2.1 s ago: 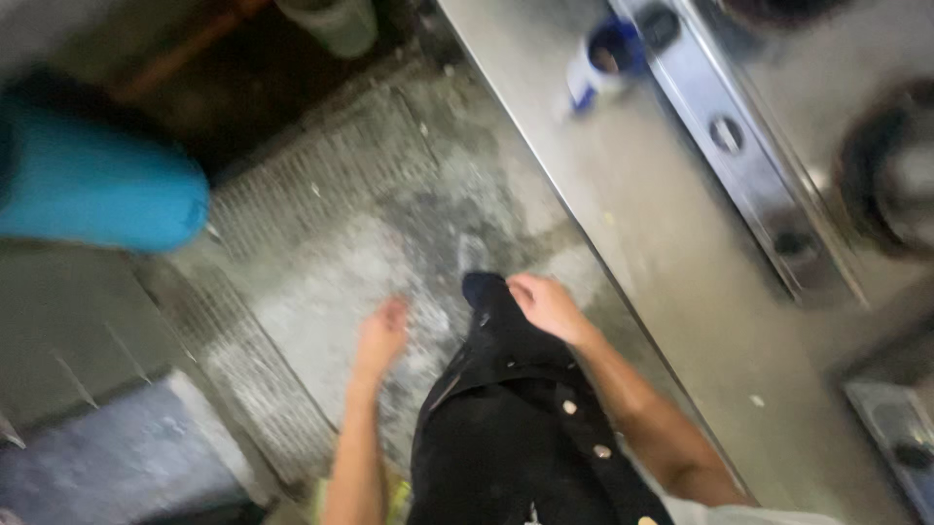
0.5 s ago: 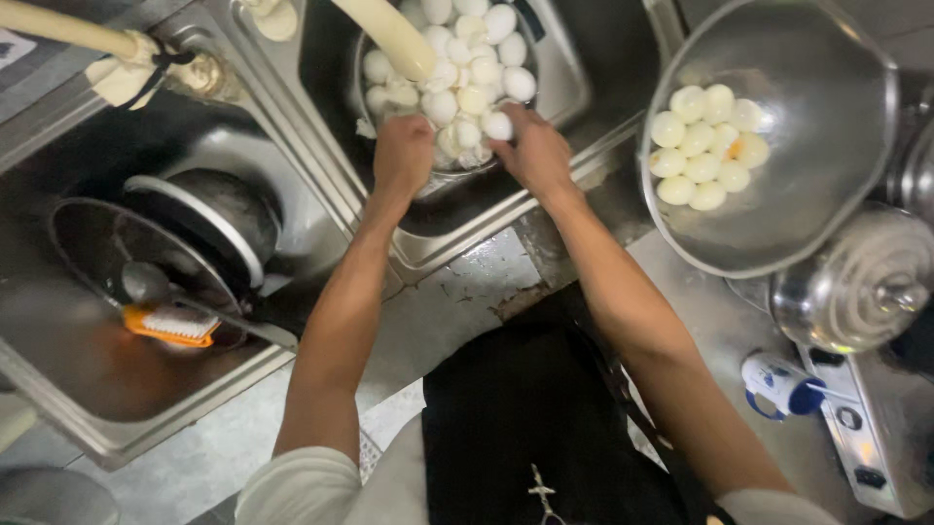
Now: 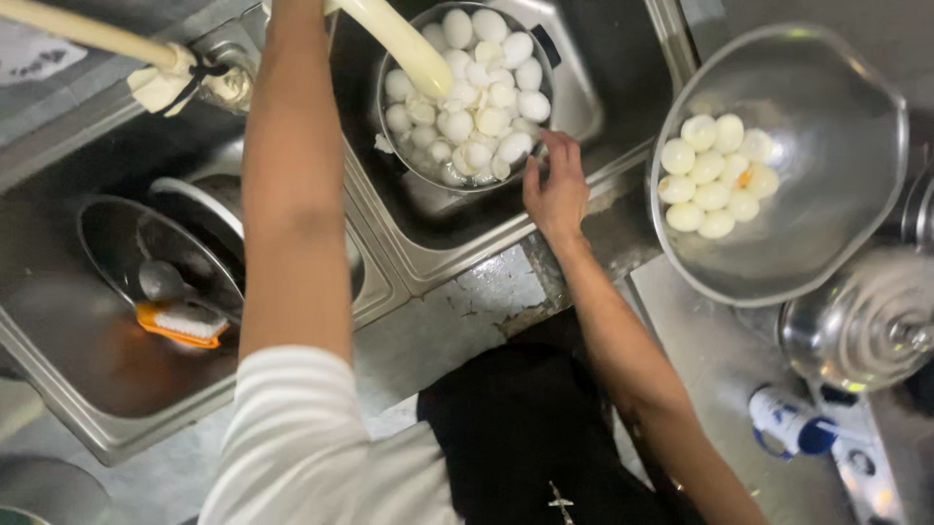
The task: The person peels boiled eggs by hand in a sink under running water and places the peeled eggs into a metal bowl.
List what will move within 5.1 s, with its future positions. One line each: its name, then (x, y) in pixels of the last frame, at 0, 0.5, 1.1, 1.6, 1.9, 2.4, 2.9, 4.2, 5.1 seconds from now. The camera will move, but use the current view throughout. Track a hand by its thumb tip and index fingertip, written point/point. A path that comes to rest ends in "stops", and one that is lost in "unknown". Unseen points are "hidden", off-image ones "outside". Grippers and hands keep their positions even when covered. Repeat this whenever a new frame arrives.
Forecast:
metal pot of boiled eggs: (464, 96) (464, 96) (464, 96) (464, 96) (464, 96) (464, 96) (453, 99) (476, 79) (512, 49)
right hand: (531, 160)/(543, 131) (535, 154)/(539, 137) (406, 88)/(414, 43) (356, 139)/(352, 55) (362, 105)/(378, 70) (391, 105)/(412, 118) (464, 125)/(475, 146) (569, 45)/(585, 23) outside

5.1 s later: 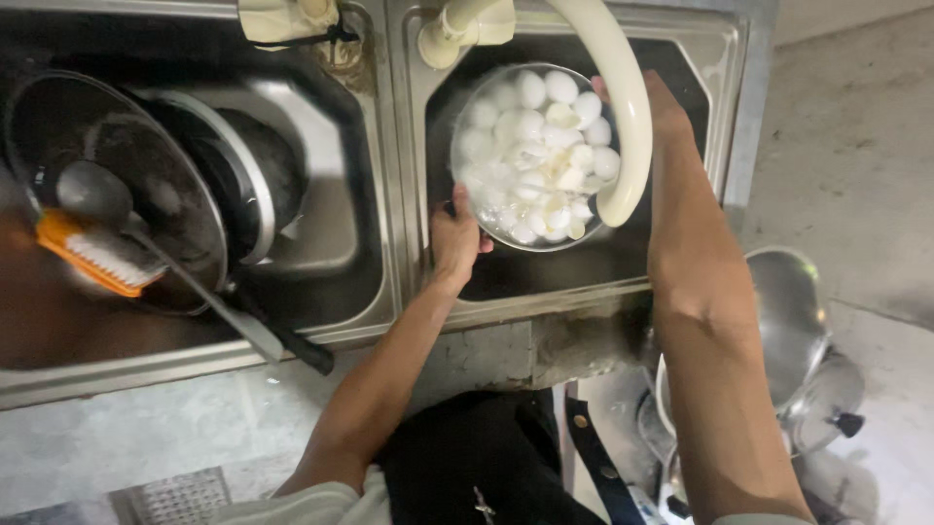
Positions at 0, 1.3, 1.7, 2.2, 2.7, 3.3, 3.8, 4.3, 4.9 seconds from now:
metal pot of boiled eggs: (537, 157) (542, 147) (549, 148) (558, 156) (556, 157) (548, 146) (547, 178) (530, 215) (530, 215)
left hand: (461, 186)/(470, 207) (463, 187)/(490, 197) (465, 181)/(492, 193) (472, 174)/(499, 186) (467, 164)/(497, 175) (469, 187)/(480, 190) (485, 242)/(457, 218) (518, 194)/(522, 183) (522, 168)/(516, 192)
right hand: (596, 84)/(604, 100) (598, 84)/(617, 91) (597, 86)/(629, 101) (604, 99)/(642, 117) (599, 99)/(639, 121) (616, 98)/(634, 102) (628, 149)/(630, 153) (472, 283)/(484, 269) (520, 251)/(532, 246)

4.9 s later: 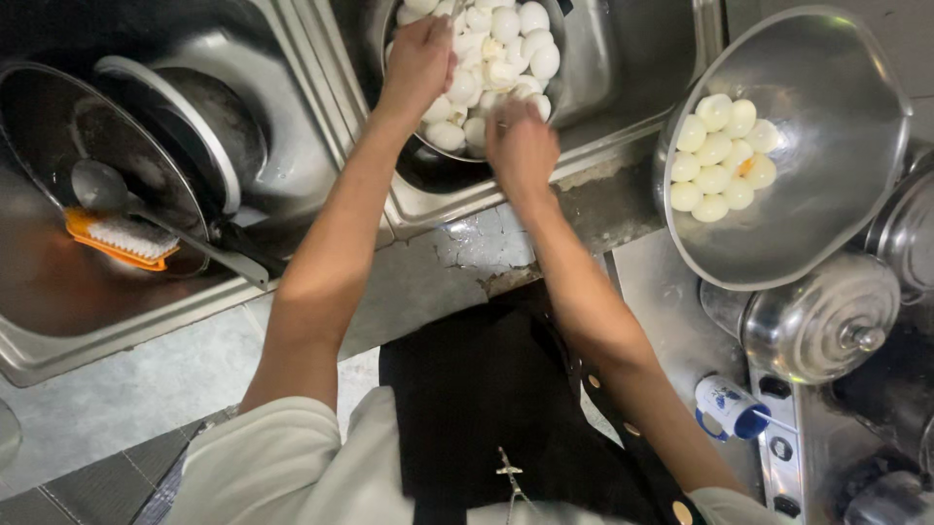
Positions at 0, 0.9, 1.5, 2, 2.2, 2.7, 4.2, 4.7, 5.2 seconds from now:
boiled egg: hidden hidden hidden hidden hidden (479, 72) (697, 230) stops
boiled egg: hidden hidden hidden hidden hidden hidden hidden (475, 93) (498, 70)
left hand: (449, 22)/(453, 55) (459, 58)/(463, 47) (473, 124)/(475, 114) (502, 146)/(498, 123) (502, 148)/(498, 119) (476, 41)/(498, 58) (460, 86)/(459, 47) (453, 85)/(453, 65) (476, 115)/(466, 54)
right hand: (485, 124)/(501, 116) (500, 114)/(500, 91) (509, 138)/(507, 116) (528, 110)/(540, 86) (534, 115)/(542, 96) (531, 103)/(529, 84) (621, 161)/(629, 144) (473, 99)/(483, 73) (501, 87)/(507, 55)

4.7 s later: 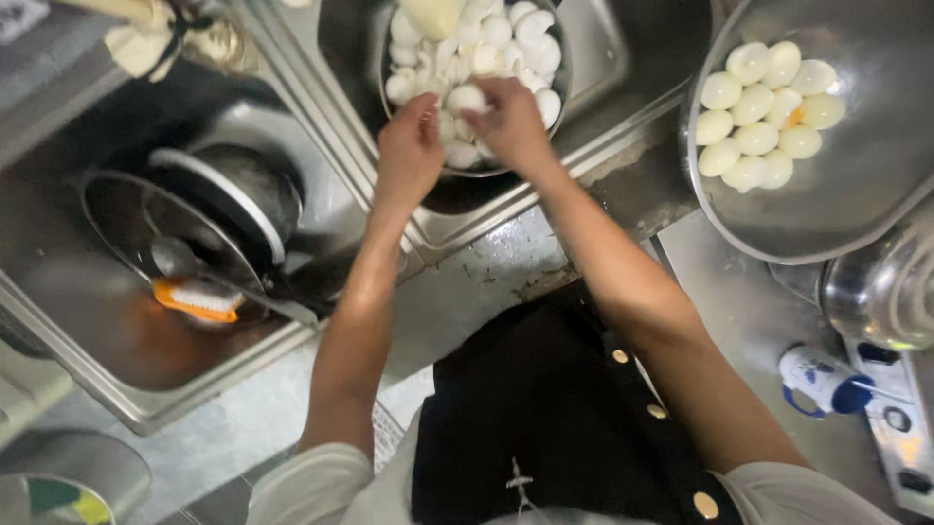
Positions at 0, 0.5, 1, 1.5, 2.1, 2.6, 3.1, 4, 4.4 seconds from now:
boiled egg: (467, 102) (473, 77) (464, 94) (427, 62) (434, 63) (436, 72) (428, 98) (440, 60) (442, 67)
left hand: (439, 103)/(436, 85) (467, 124)/(442, 72) (467, 135)/(439, 72) (449, 87)/(421, 29) (456, 91)/(421, 27) (445, 92)/(434, 34) (383, 47)/(424, 34) (419, 52)/(432, 26) (430, 52)/(442, 37)
right hand: (466, 108)/(471, 81) (481, 92)/(481, 60) (478, 109)/(476, 90) (433, 61)/(440, 52) (496, 55)/(483, 43) (482, 66)/(472, 57) (443, 72)/(438, 61) (445, 87)/(457, 54) (448, 86)/(445, 48)

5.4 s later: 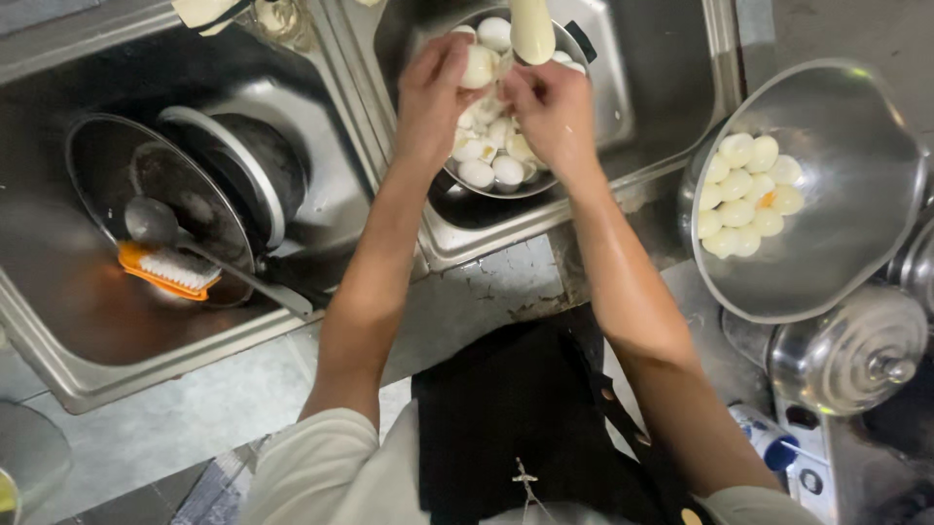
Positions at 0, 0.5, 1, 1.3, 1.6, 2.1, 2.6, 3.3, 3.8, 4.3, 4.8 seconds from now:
boiled egg: (476, 66) (556, 101) (784, 204) (761, 242) stops
boiled egg: hidden hidden (503, 116) (502, 100) (483, 175) (487, 73) (487, 82) (480, 108) (493, 109) (493, 88) (477, 97)
left hand: (457, 53)/(471, 43) (500, 160)/(503, 148) (508, 128)/(501, 106) (490, 99)/(501, 110) (456, 114)/(460, 89) (491, 104)/(477, 48) (501, 109)/(478, 49) (455, 86)/(480, 78) (454, 56)/(481, 60) (458, 61)/(490, 61) (461, 69)/(477, 61)
right hand: (500, 76)/(502, 66) (538, 80)/(540, 81) (762, 182)/(769, 168) (493, 124)/(510, 74) (487, 183)/(483, 138) (481, 87)/(491, 70) (515, 71)/(501, 86) (494, 96)/(487, 80) (494, 109)/(494, 91) (486, 116)/(505, 87) (542, 114)/(541, 97)

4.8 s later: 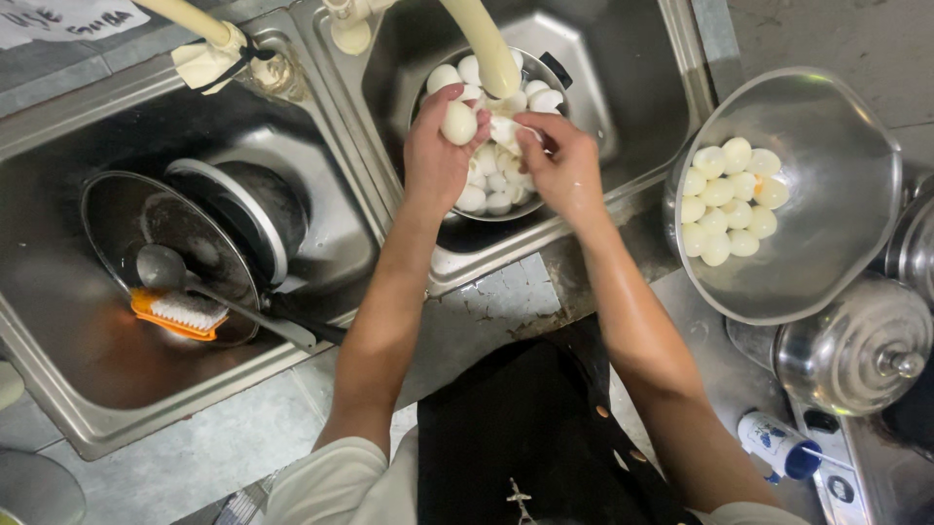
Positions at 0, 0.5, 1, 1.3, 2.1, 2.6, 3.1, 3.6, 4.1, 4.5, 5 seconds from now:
boiled egg: (458, 122) (498, 144) (770, 193) hidden hidden hidden hidden hidden hidden hidden hidden
boiled egg: hidden hidden hidden hidden (482, 202) (463, 111) (461, 108) (458, 110) (448, 112) (458, 112) (457, 116)
left hand: (441, 98)/(456, 90) (473, 109)/(503, 101) (479, 189)/(476, 184) (476, 181)/(479, 179) (446, 129)/(455, 116) (466, 135)/(448, 81) (474, 131)/(451, 87) (476, 127)/(447, 85) (463, 131)/(439, 88) (430, 106)/(456, 91) (428, 101)/(454, 92)
right hand: (520, 134)/(517, 118) (484, 159)/(495, 109) (754, 187)/(784, 156) (592, 180)/(595, 161) (485, 207)/(473, 181) (456, 127)/(466, 115) (453, 118)/(471, 89) (468, 109)/(472, 101) (504, 110)/(502, 105) (456, 131)/(465, 108) (491, 131)/(483, 103)

